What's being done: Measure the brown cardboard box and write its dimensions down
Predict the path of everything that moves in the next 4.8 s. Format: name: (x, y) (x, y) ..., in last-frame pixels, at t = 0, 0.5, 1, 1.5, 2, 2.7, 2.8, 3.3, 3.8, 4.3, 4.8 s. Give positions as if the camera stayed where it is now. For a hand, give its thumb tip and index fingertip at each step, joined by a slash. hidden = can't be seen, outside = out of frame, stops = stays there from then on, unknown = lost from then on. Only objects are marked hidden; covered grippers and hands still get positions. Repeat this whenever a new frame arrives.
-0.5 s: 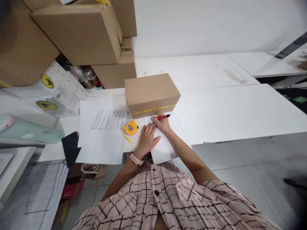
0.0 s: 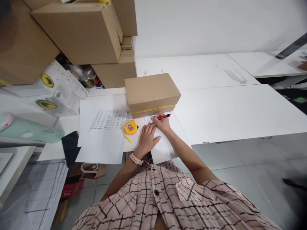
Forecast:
yellow tape measure: (130, 128) (130, 128) (130, 128) (130, 128) (130, 128) (132, 127) (135, 128) (144, 118) (113, 92) stops
red and black pen: (162, 118) (163, 117) (162, 117) (162, 117) (162, 118) (172, 132) stops
left hand: (159, 136)/(156, 126) (159, 136)/(157, 126) (159, 136)/(157, 126) (159, 136)/(157, 127) (159, 136)/(157, 127) (136, 132)/(129, 122) (138, 130)/(131, 121) (144, 121)/(138, 108) (111, 88)/(111, 88) (115, 88)/(117, 88) (113, 88)/(116, 89)
right hand: (155, 118)/(158, 119) (155, 117)/(159, 119) (155, 117)/(159, 119) (155, 117)/(159, 119) (155, 117)/(159, 119) (174, 126)/(168, 123) (170, 124)/(165, 123) (165, 107)/(164, 106) (171, 80)/(173, 81) (169, 81)/(172, 87) (170, 81)/(173, 86)

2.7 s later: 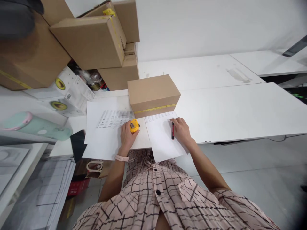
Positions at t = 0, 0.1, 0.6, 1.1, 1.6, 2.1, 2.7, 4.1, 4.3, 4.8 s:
yellow tape measure: (134, 126) (136, 127) (145, 116) (117, 93) (119, 91) (118, 92) (118, 92) (162, 111) (164, 110) (143, 119)
left hand: (138, 131)/(131, 122) (140, 129)/(133, 120) (144, 119)/(139, 107) (114, 89)/(114, 90) (118, 89)/(120, 89) (117, 89)/(119, 91) (118, 90)/(120, 91) (162, 101)/(164, 106) (164, 101)/(165, 106) (149, 118)/(141, 110)
right hand: (175, 125)/(169, 122) (171, 123)/(166, 122) (164, 106)/(164, 104) (171, 81)/(173, 82) (169, 82)/(172, 87) (170, 81)/(173, 86) (170, 81)/(173, 87) (150, 74)/(148, 83) (149, 75)/(148, 81) (184, 66)/(178, 66)

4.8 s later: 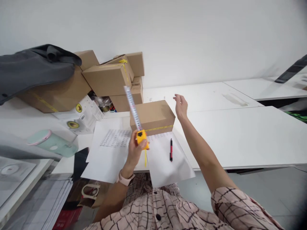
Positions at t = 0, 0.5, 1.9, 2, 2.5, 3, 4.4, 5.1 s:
yellow tape measure: (141, 139) (129, 123) (164, 139) (164, 139) (153, 158) (156, 161) (143, 110) (144, 112)
red and black pen: (171, 149) (171, 149) (171, 149) (171, 149) (171, 149) (171, 149) (172, 149) (165, 133)
small brown cardboard box with yellow tape: (153, 118) (153, 116) (150, 110) (150, 110) (151, 118) stops
left hand: (147, 138)/(141, 130) (132, 119)/(130, 118) (170, 140)/(165, 134) (170, 140)/(165, 133) (159, 163)/(153, 150) (160, 170)/(156, 152) (148, 123)/(148, 115) (161, 154)/(158, 144)
right hand: (178, 95)/(174, 94) (167, 100)/(167, 97) (162, 97)/(155, 95) (162, 97)/(155, 95) (157, 112)/(158, 106) (171, 108)/(163, 108) (177, 148)/(172, 144) (156, 133)/(159, 135)

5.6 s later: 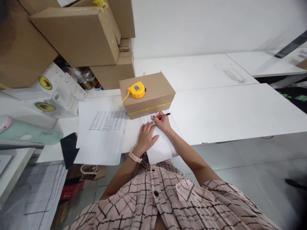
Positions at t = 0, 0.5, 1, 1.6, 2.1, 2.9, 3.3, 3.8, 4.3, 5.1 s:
yellow tape measure: (138, 90) (138, 90) (138, 90) (138, 90) (138, 90) (138, 90) (138, 90) (138, 90) (137, 89) (111, 89)
red and black pen: (162, 116) (162, 116) (162, 117) (162, 116) (163, 116) (162, 116) (162, 116) (171, 129) (165, 131) (165, 131)
white paper sheet with handwritten notes: (159, 137) (159, 137) (159, 137) (159, 137) (159, 137) (159, 137) (159, 137) (158, 139) (158, 144) (158, 144)
right hand: (154, 116)/(158, 119) (154, 117)/(158, 119) (154, 116)/(158, 119) (155, 116)/(158, 118) (155, 116)/(159, 119) (155, 116)/(159, 118) (155, 116)/(159, 118) (172, 126)/(167, 122) (176, 126)/(169, 120) (176, 72)/(179, 79)

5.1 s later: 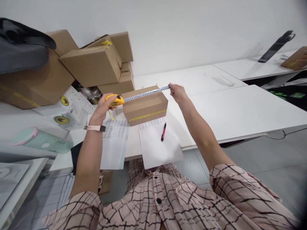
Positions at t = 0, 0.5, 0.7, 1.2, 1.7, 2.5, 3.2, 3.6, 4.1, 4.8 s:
yellow tape measure: (116, 100) (112, 105) (114, 104) (130, 126) (152, 120) (154, 122) (121, 119) (122, 110) (148, 131) (149, 134)
small brown cardboard box with yellow tape: (145, 106) (145, 106) (145, 106) (145, 106) (145, 106) (145, 106) (143, 105) (140, 100) (137, 97) (136, 99)
left hand: (116, 97)/(115, 96) (113, 100)/(114, 101) (115, 99)/(115, 101) (135, 128)/(138, 121) (150, 111)/(154, 115) (154, 112)/(157, 116) (124, 116)/(121, 112) (127, 108)/(121, 103) (151, 129)/(148, 125) (153, 132)/(150, 127)
right hand: (167, 83)/(170, 88) (157, 91)/(161, 94) (157, 91)/(162, 95) (156, 80)/(158, 86) (143, 89)/(139, 89) (143, 92)/(140, 91) (160, 92)/(160, 91) (148, 82)/(148, 85) (148, 80)/(146, 83) (140, 80)/(145, 82)

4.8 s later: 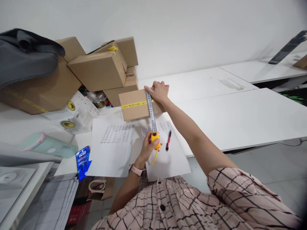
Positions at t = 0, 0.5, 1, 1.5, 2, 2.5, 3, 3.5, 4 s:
yellow tape measure: (155, 141) (159, 140) (156, 143) (151, 155) (154, 155) (138, 104) stops
red and black pen: (168, 141) (168, 141) (168, 141) (168, 141) (168, 141) (170, 142) (174, 139) (168, 128) (167, 130)
small brown cardboard box with yellow tape: (141, 105) (142, 106) (142, 106) (148, 107) stops
left hand: (160, 139)/(156, 133) (165, 141)/(159, 134) (161, 145)/(155, 134) (156, 159)/(149, 146) (160, 164)/(149, 142) (145, 110)/(137, 97) (159, 140)/(158, 132) (165, 150)/(162, 137) (164, 149)/(162, 138)
right hand: (146, 85)/(151, 86) (145, 86)/(152, 89) (147, 86)/(152, 90) (156, 108)/(158, 106) (161, 135)/(162, 139) (170, 138)/(168, 136) (176, 140)/(174, 136) (159, 125)/(162, 130) (160, 129)/(164, 132)

